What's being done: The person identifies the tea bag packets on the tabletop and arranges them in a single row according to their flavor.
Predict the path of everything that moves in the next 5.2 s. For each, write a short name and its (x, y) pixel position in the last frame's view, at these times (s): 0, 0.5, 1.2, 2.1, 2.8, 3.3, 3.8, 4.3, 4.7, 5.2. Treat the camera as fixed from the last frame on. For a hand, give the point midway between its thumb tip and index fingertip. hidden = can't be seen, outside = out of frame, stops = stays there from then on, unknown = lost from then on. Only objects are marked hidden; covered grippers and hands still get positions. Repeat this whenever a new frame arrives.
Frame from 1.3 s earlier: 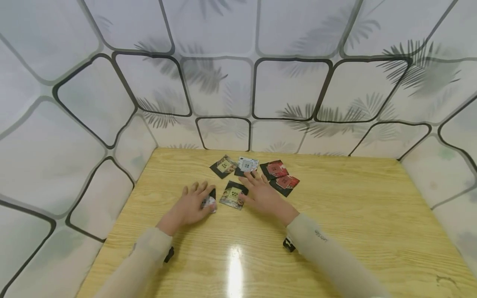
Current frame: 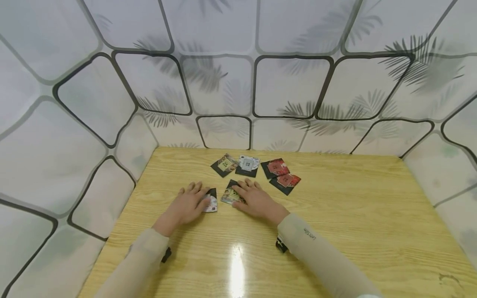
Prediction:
white and black tea bag packet: (205, 201) (206, 203) (210, 201) (215, 209) (211, 217) stops
left hand: (209, 192) (204, 194) (207, 197) (216, 204) (214, 211) unknown

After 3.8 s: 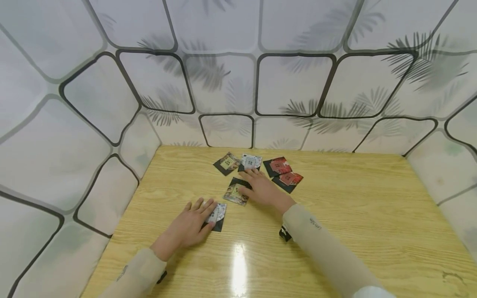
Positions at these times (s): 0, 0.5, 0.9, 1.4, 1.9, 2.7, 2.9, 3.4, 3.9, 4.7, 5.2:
white and black tea bag packet: (250, 164) (249, 163) (248, 164) hidden hidden (265, 188) (265, 191) (261, 205) (256, 210) (251, 216) (249, 218)
right hand: (239, 180) (245, 165) (244, 165) unknown

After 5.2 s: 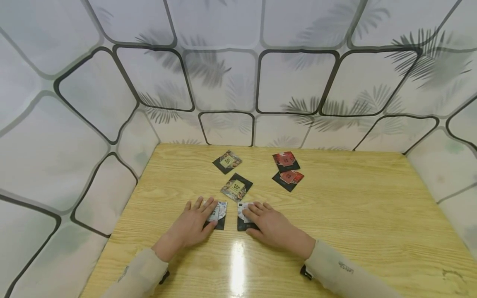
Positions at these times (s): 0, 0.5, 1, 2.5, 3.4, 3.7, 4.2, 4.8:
yellow and black tea bag packet: (237, 187) (237, 187) (237, 187) (236, 187) (236, 186) (241, 184) (251, 184) (252, 184)

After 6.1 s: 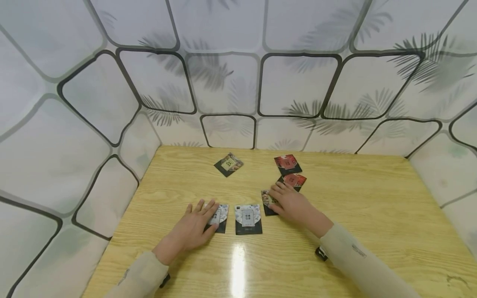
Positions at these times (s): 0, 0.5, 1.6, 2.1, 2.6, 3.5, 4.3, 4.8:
yellow and black tea bag packet: (274, 202) (275, 208) (278, 218) stops
right hand: (268, 198) (268, 205) (271, 215) (271, 215) (266, 204) (238, 171) (227, 168) (227, 171)

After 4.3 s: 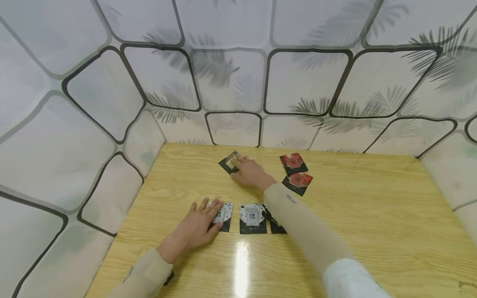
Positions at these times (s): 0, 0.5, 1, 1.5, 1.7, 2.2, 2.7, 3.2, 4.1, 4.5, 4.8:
yellow and black tea bag packet: (233, 163) (234, 164) (242, 166) (247, 172) (248, 172) (253, 174) (265, 179) (274, 183) (285, 186) (296, 191) (304, 192)
red and black tea bag packet: (298, 182) (298, 182) (298, 182) (298, 182) (298, 182) (298, 182) (298, 182) (298, 182) (308, 179) (311, 178) (314, 179)
right hand: (231, 166) (232, 169) (239, 172) (243, 173) (243, 171) (248, 174) (259, 179) (268, 182) (277, 187) (289, 191) (297, 193)

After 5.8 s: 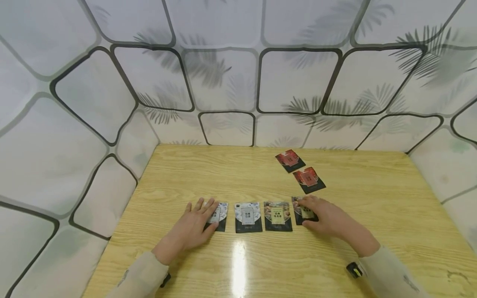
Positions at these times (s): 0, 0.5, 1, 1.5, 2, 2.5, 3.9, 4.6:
red and black tea bag packet: (309, 180) (309, 180) (309, 180) (309, 180) (310, 181) (317, 184) (332, 202) (336, 210)
right hand: (298, 212) (300, 215) (304, 184) (301, 178) (303, 179) (310, 181) (325, 200) (326, 207)

